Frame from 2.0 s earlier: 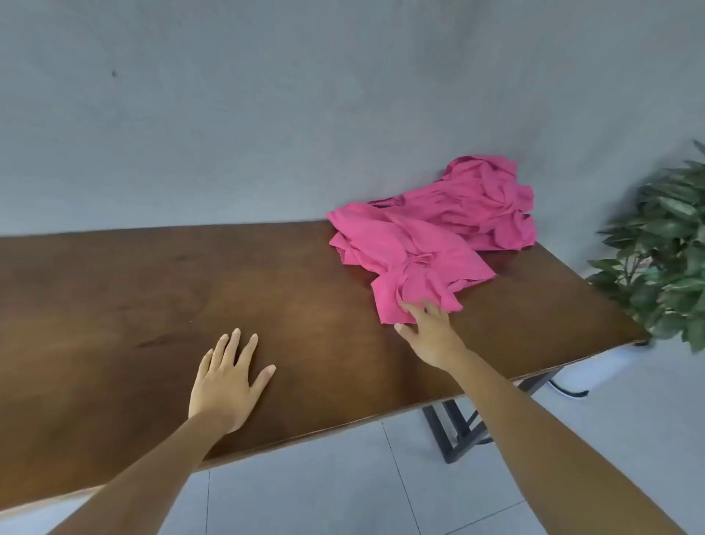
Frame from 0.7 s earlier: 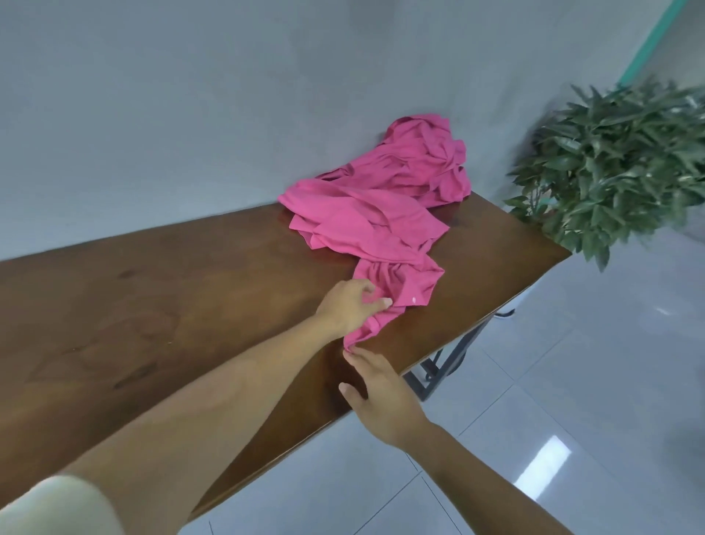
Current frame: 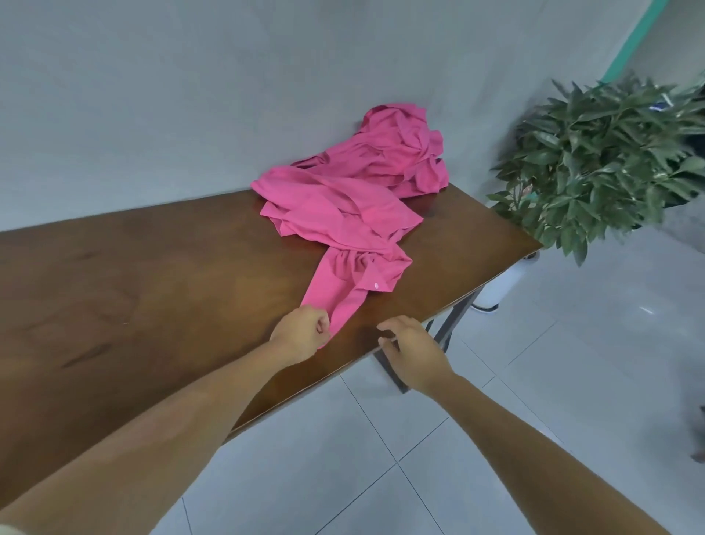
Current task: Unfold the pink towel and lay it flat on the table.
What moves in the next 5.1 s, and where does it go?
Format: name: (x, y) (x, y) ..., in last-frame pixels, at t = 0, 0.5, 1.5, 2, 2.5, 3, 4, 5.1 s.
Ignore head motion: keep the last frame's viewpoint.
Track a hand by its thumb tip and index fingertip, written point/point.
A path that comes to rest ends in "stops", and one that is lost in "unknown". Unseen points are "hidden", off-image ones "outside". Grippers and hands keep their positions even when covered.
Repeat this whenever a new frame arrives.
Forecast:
pink towel: (347, 228) (340, 253) (334, 303) (264, 411) outside outside hidden outside
left hand: (321, 333)/(319, 338) (242, 384)/(241, 385) (274, 406)/(273, 410) outside outside outside unknown
right hand: (383, 336)/(379, 325) (361, 339)/(358, 325) (357, 390)/(359, 392) (291, 523)/(303, 514) outside outside outside outside

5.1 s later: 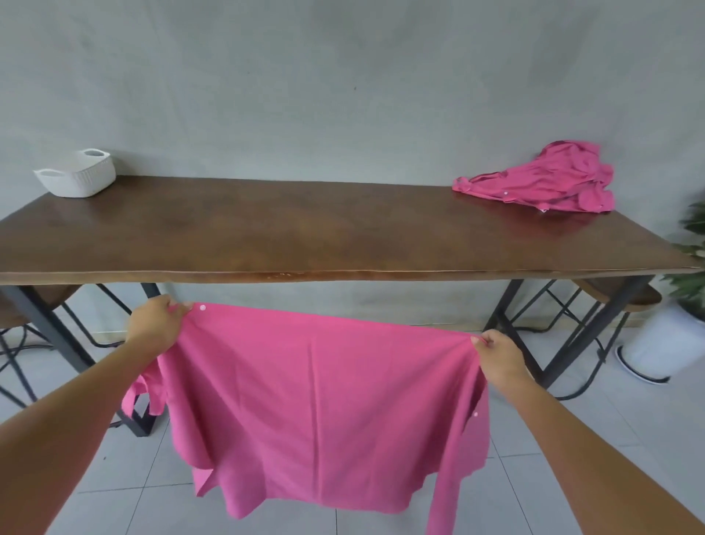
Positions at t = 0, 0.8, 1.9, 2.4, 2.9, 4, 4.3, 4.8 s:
pink towel: (317, 408) (287, 329) (293, 274) (286, 259) (292, 237) (302, 228) (302, 226) (297, 233)
left hand: (189, 302)/(172, 325) (196, 259)/(177, 274) (219, 222)/(213, 228) (228, 201)/(222, 207) (238, 187)/(232, 192) (247, 176)/(235, 182) (249, 176)/(233, 171) (250, 205)/(239, 200)
right hand: (476, 339)/(476, 352) (413, 269)/(418, 276) (383, 227)/(389, 233) (375, 210)/(381, 215) (370, 193)/(375, 197) (368, 181)/(374, 184) (366, 185)/(372, 181) (326, 197)/(331, 194)

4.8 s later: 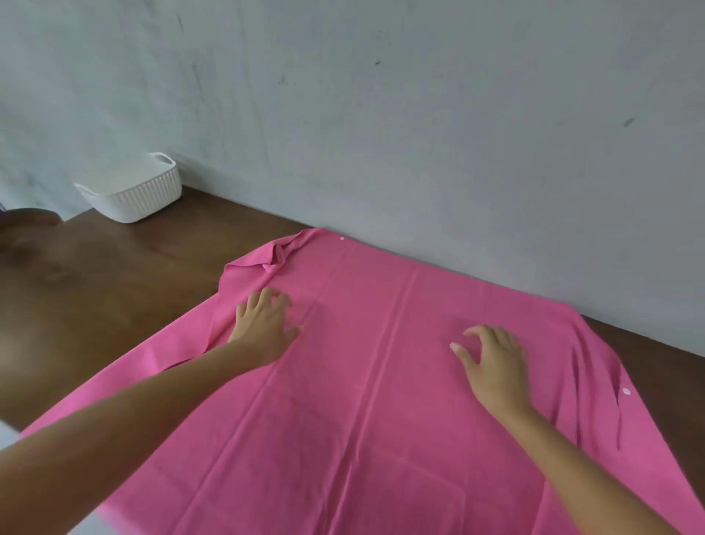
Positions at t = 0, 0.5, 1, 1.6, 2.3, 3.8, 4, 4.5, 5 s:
pink towel: (369, 403) (360, 399) (314, 403) (267, 412) (265, 416) (301, 389) (298, 387) (310, 392) (315, 404)
left hand: (302, 325)/(291, 304) (189, 423)/(176, 389) (86, 461)/(75, 416) (12, 424)/(34, 378) (19, 390)/(38, 354) (224, 240)/(228, 219) (231, 232)/(234, 212) (250, 235)/(257, 225) (258, 231)/(260, 219)
right hand: (455, 347)/(467, 339) (295, 393)/(310, 377) (192, 424)/(213, 404) (194, 427)/(218, 400) (194, 427)/(215, 399) (260, 327)/(281, 320) stops

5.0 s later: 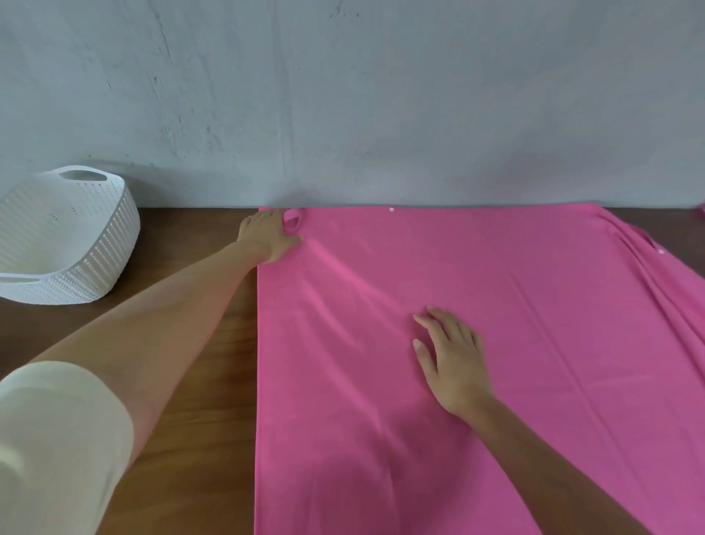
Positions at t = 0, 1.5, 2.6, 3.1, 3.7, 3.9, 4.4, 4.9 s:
pink towel: (490, 381) (570, 408) (591, 354) outside outside outside outside (700, 385)
left hand: (301, 236)/(282, 219) outside outside outside outside outside outside outside
right hand: (420, 340)/(418, 319) outside outside outside outside outside outside outside

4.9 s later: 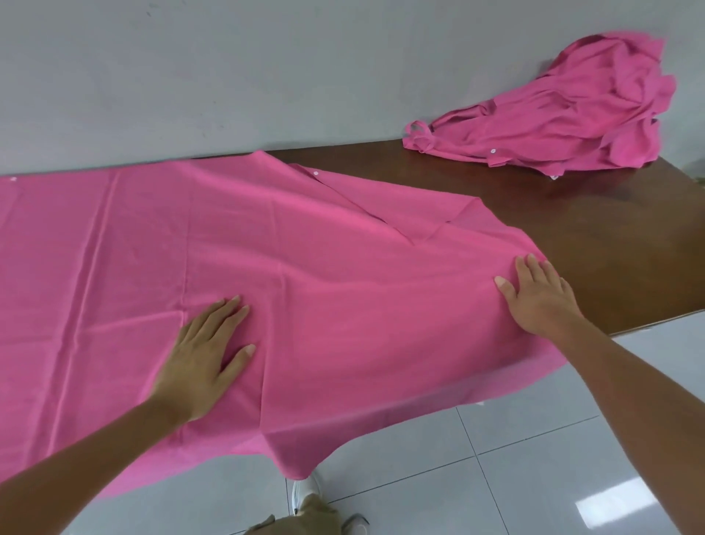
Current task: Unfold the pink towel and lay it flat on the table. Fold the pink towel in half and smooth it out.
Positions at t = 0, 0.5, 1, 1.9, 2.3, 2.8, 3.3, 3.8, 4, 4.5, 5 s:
pink towel: (215, 314) (232, 314) (237, 312) (284, 272) (348, 233) (439, 152) stops
crumpled pink cloth pile: (573, 113) (573, 113) (573, 113) (573, 113) (573, 113) (573, 113) (572, 120) (606, 143) (614, 164) (637, 177) (647, 179)
left hand: (249, 347)/(245, 306) (250, 345)/(245, 308) (257, 339)/(254, 308) (385, 241)/(374, 219) (418, 209)/(403, 187) (429, 196)/(413, 181) (425, 199)/(411, 183) (427, 197)/(409, 185) stops
right hand: (501, 278)/(523, 260) (515, 302)/(558, 299) (520, 290)/(557, 285) (441, 242)/(432, 228) (448, 185)/(448, 164) (464, 132)/(465, 111) (473, 146)/(474, 139) (531, 174)/(522, 179) (565, 194)/(555, 205) (605, 201)/(602, 199) (584, 229)/(578, 219)

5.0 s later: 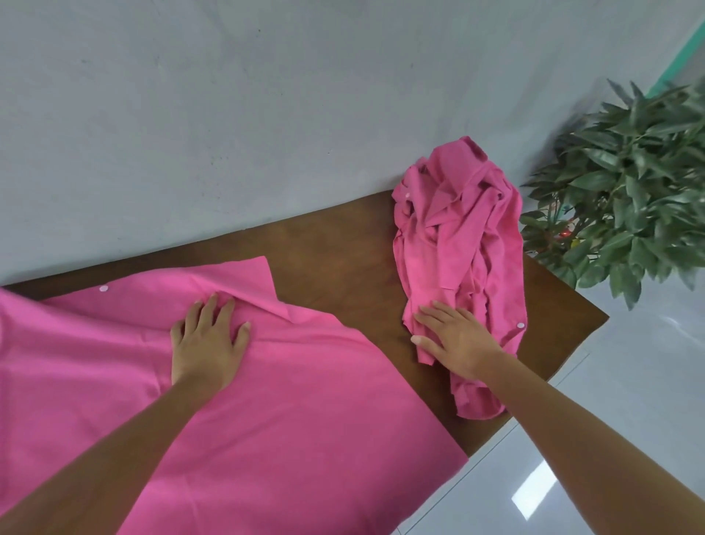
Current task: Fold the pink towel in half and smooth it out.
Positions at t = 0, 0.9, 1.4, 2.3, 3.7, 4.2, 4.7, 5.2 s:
pink towel: (182, 414) (67, 494) (52, 520) (65, 492) (214, 415) (234, 405) (192, 429) (41, 524)
left hand: (246, 322)/(229, 306) (147, 365)/(110, 340) (144, 361)/(112, 337) (144, 365)/(114, 343) (331, 318)/(345, 309) (322, 311)/(335, 317) (269, 353)/(273, 358) (205, 396)/(200, 399)
right hand: (416, 335)/(416, 309) (238, 302)/(244, 275) (254, 261)/(267, 242) (292, 358)/(307, 317) (440, 433)/(440, 421) (440, 427)/(442, 425) (424, 451)/(435, 457) outside

